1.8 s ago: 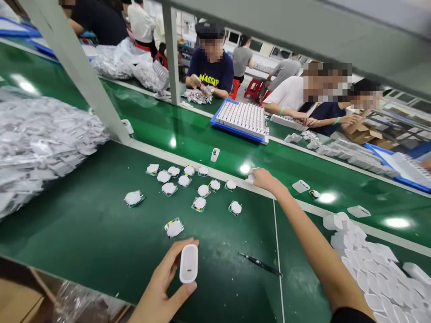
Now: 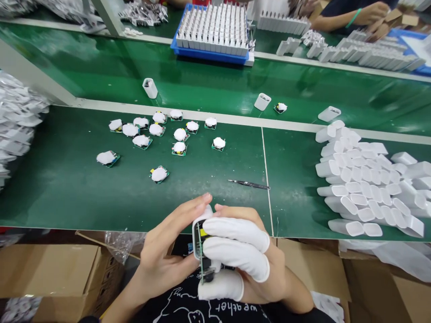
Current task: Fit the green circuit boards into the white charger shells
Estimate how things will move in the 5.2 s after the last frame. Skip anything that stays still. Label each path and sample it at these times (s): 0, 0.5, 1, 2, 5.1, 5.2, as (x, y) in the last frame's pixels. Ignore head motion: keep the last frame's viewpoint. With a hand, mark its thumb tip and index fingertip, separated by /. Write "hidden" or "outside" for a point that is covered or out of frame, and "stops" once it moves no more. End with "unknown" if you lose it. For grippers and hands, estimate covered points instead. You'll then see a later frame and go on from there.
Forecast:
white charger shell: (201, 233) (216, 218) (217, 208) (208, 216) (194, 82) (194, 82)
green circuit board: (204, 251) (215, 219) (218, 218) (209, 224) hidden hidden
green circuit board: (280, 108) (280, 108) (280, 108) (280, 108) (168, 86) (167, 85)
left hand: (206, 238)/(206, 204) (212, 218)/(215, 203) (219, 219)/(210, 203) (212, 222)/(190, 220) unknown
right hand: (195, 292)/(204, 249) (214, 236)/(214, 198) (220, 229)/(230, 204) (216, 231)/(214, 214) (155, 69)/(159, 73) (155, 78)/(160, 79)

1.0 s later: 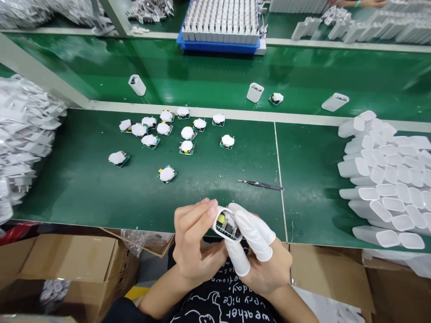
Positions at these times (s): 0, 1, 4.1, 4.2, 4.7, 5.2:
white charger shell: (227, 224) (217, 229) (200, 76) stops
white charger shell: hidden hidden hidden (181, 191) (215, 221) (231, 234)
green circuit board: (227, 225) (218, 231) hidden hidden hidden hidden
green circuit board: (276, 98) (276, 98) (183, 90) (183, 88) hidden hidden
left hand: (228, 225)/(219, 211) (221, 227)/(197, 227) unknown
right hand: (229, 236)/(241, 212) (225, 238)/(223, 222) (160, 65)/(165, 70) (161, 75)/(166, 76) unknown

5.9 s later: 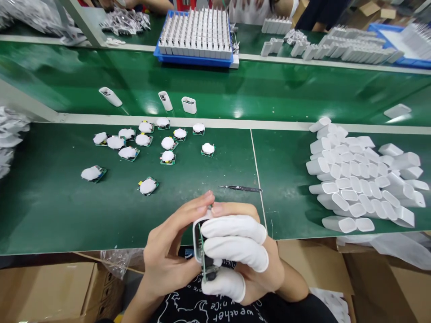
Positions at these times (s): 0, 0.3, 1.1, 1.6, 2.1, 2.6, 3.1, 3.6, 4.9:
white charger shell: (201, 237) (207, 222) (214, 224) (213, 217) (219, 217) (245, 165) (224, 193) (233, 102) (233, 102)
green circuit board: (205, 252) (205, 224) (219, 229) (220, 220) (237, 187) (249, 162) hidden hidden hidden
left hand: (208, 239)/(206, 211) (207, 225)/(205, 205) (207, 221)/(219, 209) (208, 218)/(221, 207) (222, 215)/(227, 195) (212, 196)/(215, 179) (208, 203)/(198, 172) (217, 211)/(225, 193) (201, 202)/(195, 184)
right hand: (204, 283)/(203, 248) (207, 240)/(208, 192) (227, 217)/(215, 225) (226, 209)/(226, 225) (228, 215)/(230, 206) (245, 171)/(245, 169) (218, 166)/(207, 174) (250, 112)/(255, 105) (214, 154)/(208, 152)

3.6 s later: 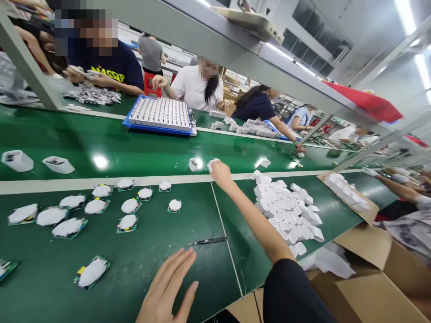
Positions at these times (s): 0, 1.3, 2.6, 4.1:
white charger shell: hidden (157, 273) (180, 302) (182, 288)
green circuit board: (174, 206) (177, 203) (187, 319) (187, 287)
left hand: (189, 278)/(196, 253) (173, 271)/(163, 250) (178, 307)/(183, 272) (181, 283)/(187, 269)
right hand: (209, 171)/(212, 166) (181, 210)/(176, 209) outside/(185, 309) (193, 271)/(184, 280)

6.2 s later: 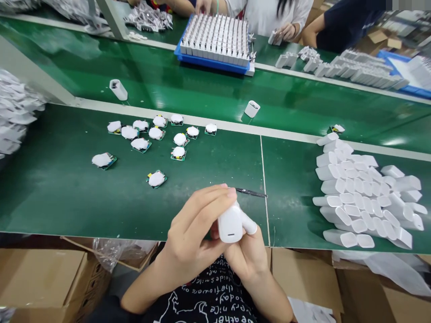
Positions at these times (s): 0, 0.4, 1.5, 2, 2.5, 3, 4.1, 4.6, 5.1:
white charger shell: (230, 223) (228, 178) (213, 97) stops
white charger shell: hidden hidden (289, 143) (144, 222) (130, 208) (216, 207) (222, 234) (228, 228) (222, 219)
green circuit board: (157, 179) (157, 179) (157, 179) (150, 180) (166, 179) (265, 190) (237, 251) (231, 231) (228, 222)
left hand: (229, 217)/(239, 197) (213, 198)/(214, 175) (222, 203)/(226, 183) (158, 209)/(155, 205) (145, 212)/(119, 188) (218, 213)/(215, 191) (225, 236)/(230, 208) (227, 230)/(230, 209) (218, 219)/(231, 210)
right hand: (232, 207)/(224, 204) (239, 180)/(235, 175) (276, 145)/(276, 147) (168, 184)/(152, 180) (168, 187)/(161, 177) (279, 191)/(271, 181) (224, 272)/(238, 246) (224, 248)/(235, 203) (224, 221)/(218, 214)

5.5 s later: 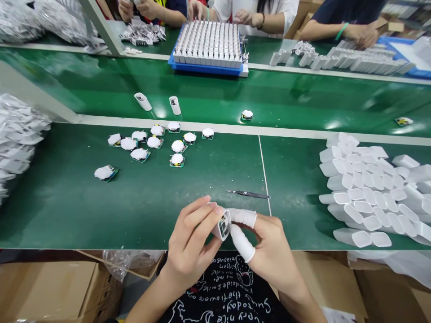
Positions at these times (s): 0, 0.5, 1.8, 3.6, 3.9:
white charger shell: (222, 223) (224, 228) (227, 215) (224, 110) (224, 110)
white charger shell: hidden hidden hidden (180, 193) (138, 203)
green circuit board: (225, 225) (231, 232) (235, 214) hidden hidden
green circuit board: (246, 115) (246, 115) (246, 115) (246, 115) (162, 103)
left hand: (214, 221)/(225, 210) (218, 226)/(227, 218) (226, 215)/(231, 200) (183, 192)/(183, 183) (142, 203)/(148, 188)
right hand: (231, 224)/(213, 215) (237, 223)/(229, 234) (232, 225)/(235, 207) (168, 146)/(175, 141) (158, 107)/(160, 103)

